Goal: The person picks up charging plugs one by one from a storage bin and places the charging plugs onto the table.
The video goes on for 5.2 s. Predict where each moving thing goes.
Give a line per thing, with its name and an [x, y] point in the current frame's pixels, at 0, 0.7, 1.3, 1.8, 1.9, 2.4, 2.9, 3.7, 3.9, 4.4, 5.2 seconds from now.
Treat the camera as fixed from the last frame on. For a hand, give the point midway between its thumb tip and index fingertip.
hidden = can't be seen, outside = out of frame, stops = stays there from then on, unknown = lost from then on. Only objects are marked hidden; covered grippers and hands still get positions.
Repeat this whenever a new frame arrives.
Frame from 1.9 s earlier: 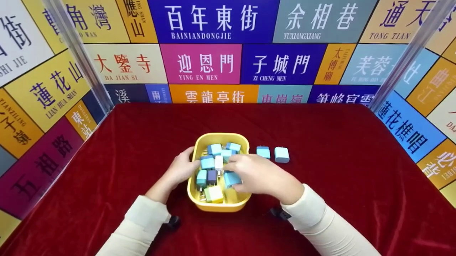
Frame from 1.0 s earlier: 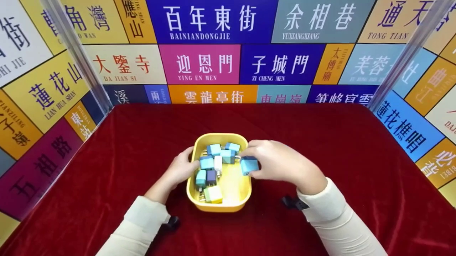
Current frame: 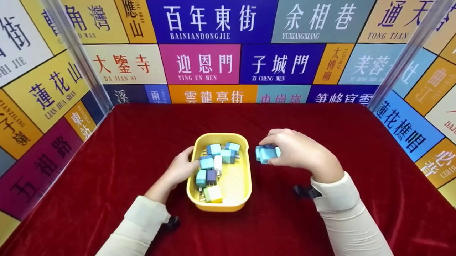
blue charging plug: [268, 154] [281, 150] [289, 149] [295, 151] [296, 152] [298, 154] stops
right hand: [269, 151] [283, 147] [292, 146] [297, 149] [298, 149] [300, 152] stops

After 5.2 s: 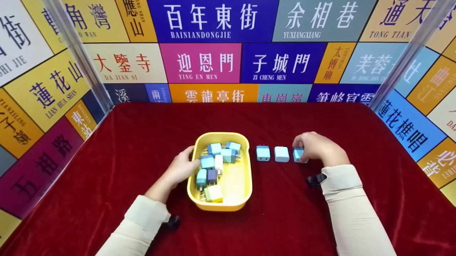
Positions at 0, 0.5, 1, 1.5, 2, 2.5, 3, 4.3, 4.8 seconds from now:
right hand: [301, 152] [300, 145] [291, 142] [277, 144] [259, 153] [245, 163] [236, 174] [229, 188] [226, 188]

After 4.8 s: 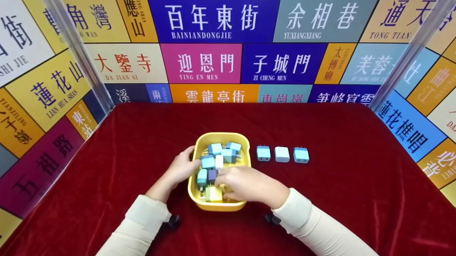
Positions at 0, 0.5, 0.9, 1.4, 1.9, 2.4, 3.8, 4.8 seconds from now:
yellow charging plug: [214, 193] [214, 194] [214, 193] [227, 189] [229, 188] [229, 187] [231, 187] [241, 171]
right hand: [226, 188] [220, 193] [223, 190] [236, 184] [233, 185] [232, 183] [236, 185] [240, 171]

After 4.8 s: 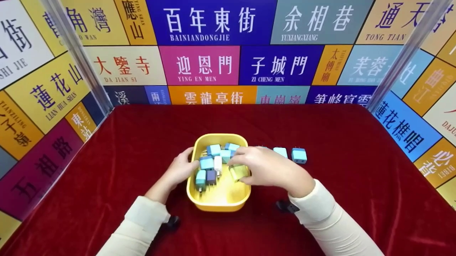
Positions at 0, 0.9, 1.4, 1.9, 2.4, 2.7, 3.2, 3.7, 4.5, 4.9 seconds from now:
yellow charging plug: [239, 171] [262, 150] [269, 145] [288, 149] [307, 146] [314, 148] [318, 151] [317, 154] stops
right hand: [239, 172] [263, 148] [270, 145] [290, 147] [307, 145] [315, 146] [319, 148] [318, 152] stops

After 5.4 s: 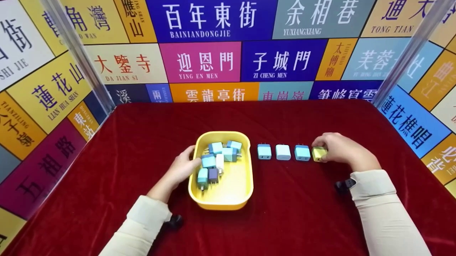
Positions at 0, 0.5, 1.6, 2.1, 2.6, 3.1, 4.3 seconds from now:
right hand: [321, 151] [320, 151] [317, 142] [308, 143] [300, 145] [286, 151] [235, 166]

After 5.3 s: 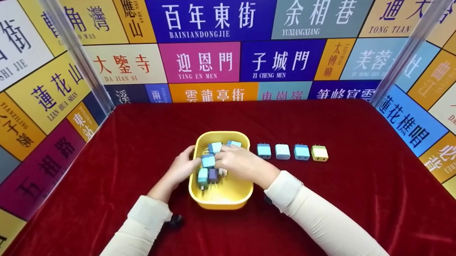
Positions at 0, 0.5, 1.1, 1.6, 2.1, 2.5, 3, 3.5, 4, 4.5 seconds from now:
white charging plug: [222, 171] [225, 178] [230, 178] [229, 177] [231, 179] [229, 177] [229, 178] [229, 180] [229, 182] [230, 178]
right hand: [224, 164] [231, 173] [234, 171] [234, 174] [234, 174] [234, 175] [235, 176] [236, 178] [234, 180] [233, 176]

